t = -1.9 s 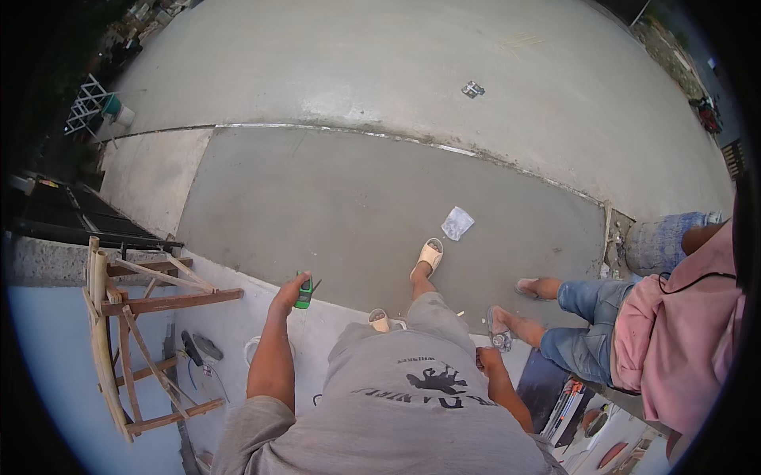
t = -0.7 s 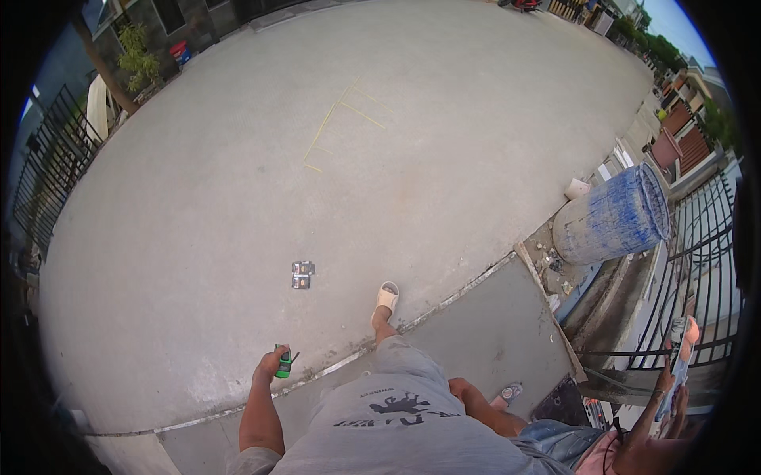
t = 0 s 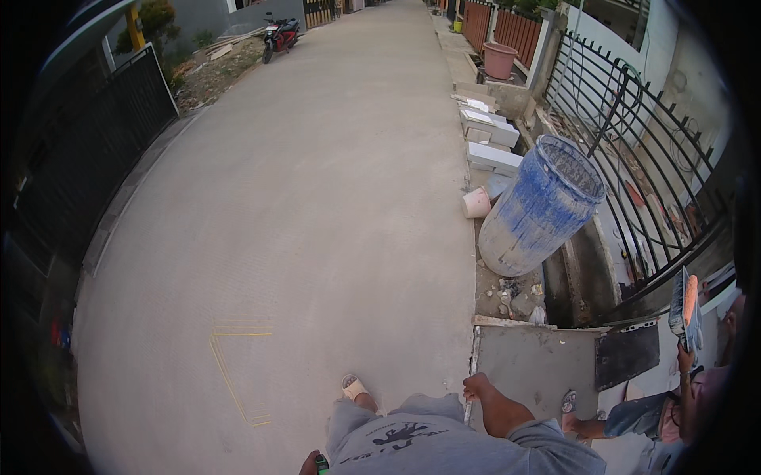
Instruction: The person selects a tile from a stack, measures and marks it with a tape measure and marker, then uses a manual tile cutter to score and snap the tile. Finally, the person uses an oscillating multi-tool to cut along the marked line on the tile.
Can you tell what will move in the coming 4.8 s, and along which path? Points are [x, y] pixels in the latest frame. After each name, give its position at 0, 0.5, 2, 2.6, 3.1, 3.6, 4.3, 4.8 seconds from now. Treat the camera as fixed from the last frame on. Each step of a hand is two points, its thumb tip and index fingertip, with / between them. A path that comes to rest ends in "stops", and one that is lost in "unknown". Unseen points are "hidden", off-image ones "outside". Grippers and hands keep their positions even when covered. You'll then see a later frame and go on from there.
green and black tape measure: [322, 464] [280, 286] [372, 124] [406, 76] [451, 64] [459, 68] [439, 67] [441, 67]
left hand: [318, 448]/[321, 455] [282, 269]/[283, 278] [375, 121]/[374, 125] [410, 73]/[407, 79] [455, 60]/[450, 65] [453, 70]/[451, 72] [474, 99]/[478, 99] [476, 101]/[479, 100]
right hand: [461, 382]/[461, 386] [439, 327]/[438, 332] [450, 143]/[449, 148] [458, 94]/[459, 98] [454, 64]/[449, 66] [465, 70]/[460, 70] [442, 73]/[438, 70] [442, 74]/[440, 71]

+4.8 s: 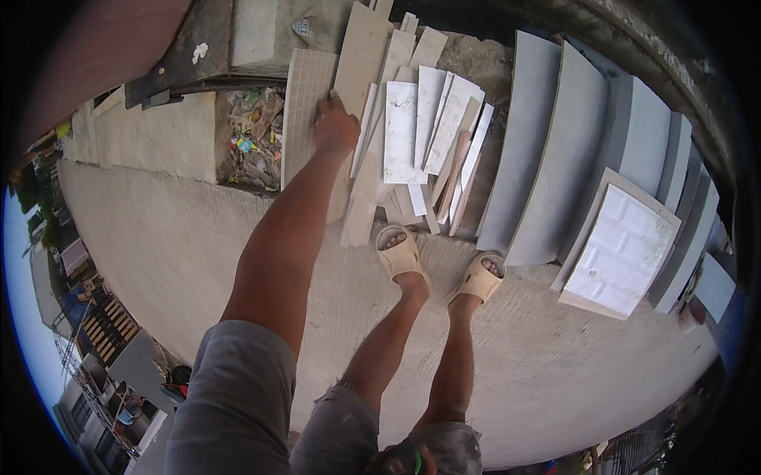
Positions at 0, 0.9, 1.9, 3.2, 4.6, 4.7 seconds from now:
green and black tape measure: [402, 462] [422, 462] [421, 466] [436, 470] stops
bunch of narrow beige tile offcuts: [360, 71] [361, 78] [361, 88] [355, 79] stops
left hand: [353, 117]/[330, 93] [367, 133]/[364, 129] [346, 140]/[329, 127] [303, 203]/[300, 205] [359, 136]/[350, 134] [359, 137]/[350, 137]
right hand: [424, 433]/[386, 431] [441, 428]/[406, 427] [443, 438]/[411, 438] [456, 447]/[426, 446] [452, 451]/[421, 448] [454, 452]/[421, 451]

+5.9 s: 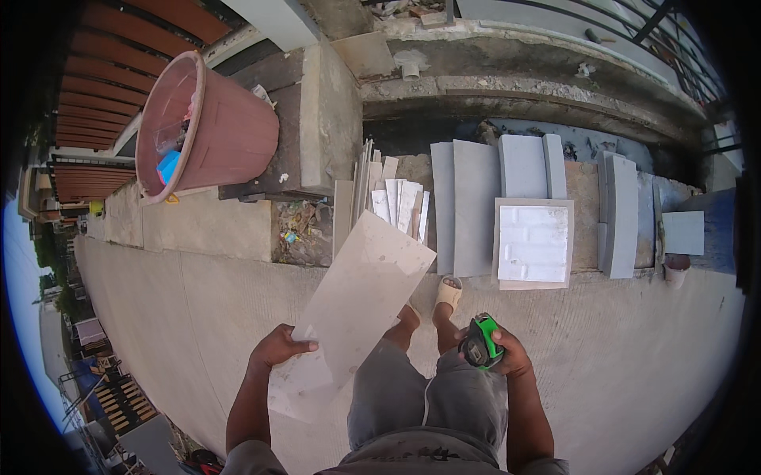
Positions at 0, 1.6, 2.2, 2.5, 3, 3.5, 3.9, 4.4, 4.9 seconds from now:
green and black tape measure: [482, 342] [490, 465] [552, 464] [591, 451] [638, 427] [669, 406] [689, 390] [706, 373] hidden
wide beige rectangular tile: [352, 311] [409, 367] [576, 330] [629, 322] [677, 309] [688, 310] [713, 296] [722, 292] [725, 282]
left hand: [317, 346]/[313, 340] [371, 392]/[361, 382] [545, 363]/[535, 351] [614, 339]/[609, 326] [670, 318]/[668, 307] [685, 319]/[682, 311] [711, 305]/[708, 299] [720, 304]/[718, 299] [725, 291]/[722, 287]
right hand: [496, 332]/[468, 322] [498, 453]/[488, 453] [565, 455]/[554, 458] [583, 450]/[575, 453] [621, 423]/[616, 425] [674, 400]/[670, 403] [688, 386]/[685, 388] [710, 366]/[706, 369] unknown

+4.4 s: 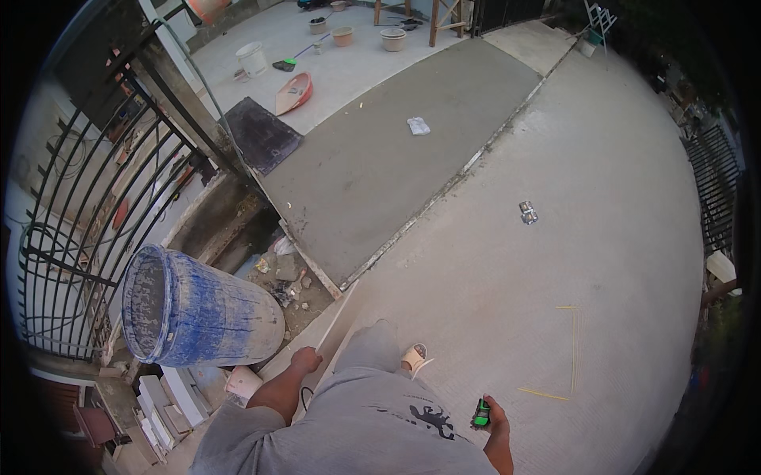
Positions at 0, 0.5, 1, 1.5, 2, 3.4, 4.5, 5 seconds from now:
green and black tape measure: [482, 413] [517, 335] [536, 242] [481, 112] [454, 91] hidden hidden [220, 53]
wide beige rectangular tile: [333, 327] [376, 278] [393, 196] [377, 174] [347, 127] [291, 75] [243, 80] [216, 93]
left hand: [322, 358]/[312, 355] [365, 302]/[356, 304] [387, 212]/[375, 218] [382, 186]/[375, 195] [350, 130]/[344, 138] [299, 71]/[299, 77] [252, 70]/[255, 73] [224, 83]/[227, 86]
right hand: [484, 397]/[480, 405] [516, 318]/[514, 329] [529, 228]/[531, 238] [473, 106]/[479, 116] [444, 88]/[447, 96] [344, 35]/[348, 38] [250, 42]/[254, 42] [216, 58]/[220, 57]

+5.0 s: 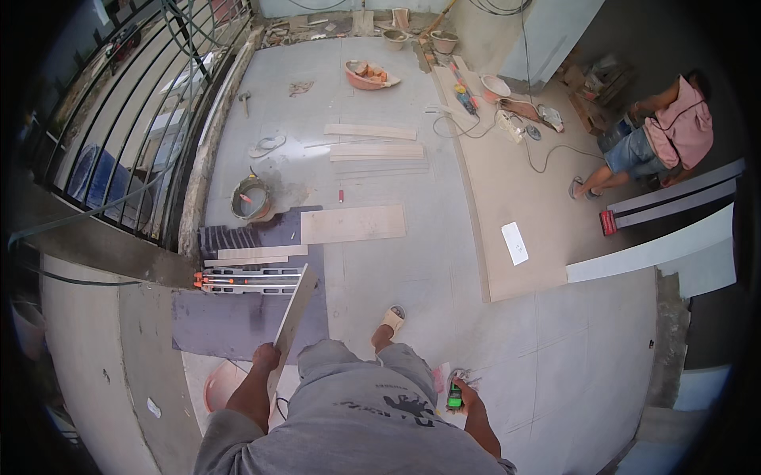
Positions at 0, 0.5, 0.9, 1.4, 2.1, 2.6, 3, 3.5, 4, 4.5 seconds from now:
green and black tape measure: [455, 394] [468, 313] [512, 220] [462, 149] [410, 165] [402, 168] stops
wide beige rectangular tile: [291, 323] [337, 303] [365, 247] [380, 224] [370, 226] [364, 233] [359, 241] [363, 242] [373, 225] [373, 218]
black marker with white cap: hidden [431, 112] [431, 112] [431, 112] [431, 112] [431, 112] [431, 112] [429, 112] [416, 122] [405, 157]
left hand: [277, 350]/[273, 348] [327, 335]/[319, 337] [362, 284]/[357, 288] [378, 251]/[374, 255] [367, 242]/[362, 251] [358, 246]/[350, 252] [355, 254]/[339, 258] [361, 252]/[346, 256] [371, 228]/[357, 231] [404, 174]/[399, 176]
right hand: [453, 378]/[451, 386] [463, 304]/[461, 316] [504, 215]/[504, 231] [457, 151]/[463, 158] [412, 169]/[415, 168] [403, 178]/[405, 167] [408, 142]/[412, 144] [433, 116]/[431, 111] [417, 121]/[419, 122] [405, 158]/[405, 162]

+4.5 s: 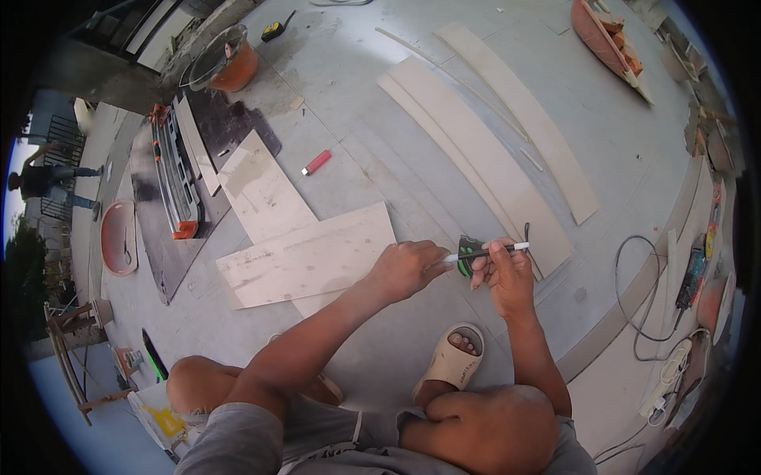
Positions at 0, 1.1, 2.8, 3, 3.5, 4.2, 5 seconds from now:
green and black tape measure: [472, 255] [472, 255] [271, 286] [260, 256] [255, 270] [262, 266] [267, 267]
wide beige rectangular tile: [309, 256] [309, 256] [309, 256] [309, 256] [327, 259] [323, 264] [323, 264]
black marker with white cap: [490, 251] [460, 274] [416, 235] [452, 174] [406, 228] [417, 215] [433, 225]
left hand: [448, 268]/[441, 256] [445, 279]/[445, 284] [308, 279]/[301, 278] [281, 237]/[278, 243] [271, 254]/[268, 263] [284, 254]/[273, 262] [294, 261]/[285, 261]
right hand: [498, 243]/[488, 247] [468, 280]/[474, 276] [403, 246]/[416, 246] [451, 191]/[460, 191] [400, 234]/[399, 230] [407, 224]/[408, 230] [425, 228]/[425, 234]

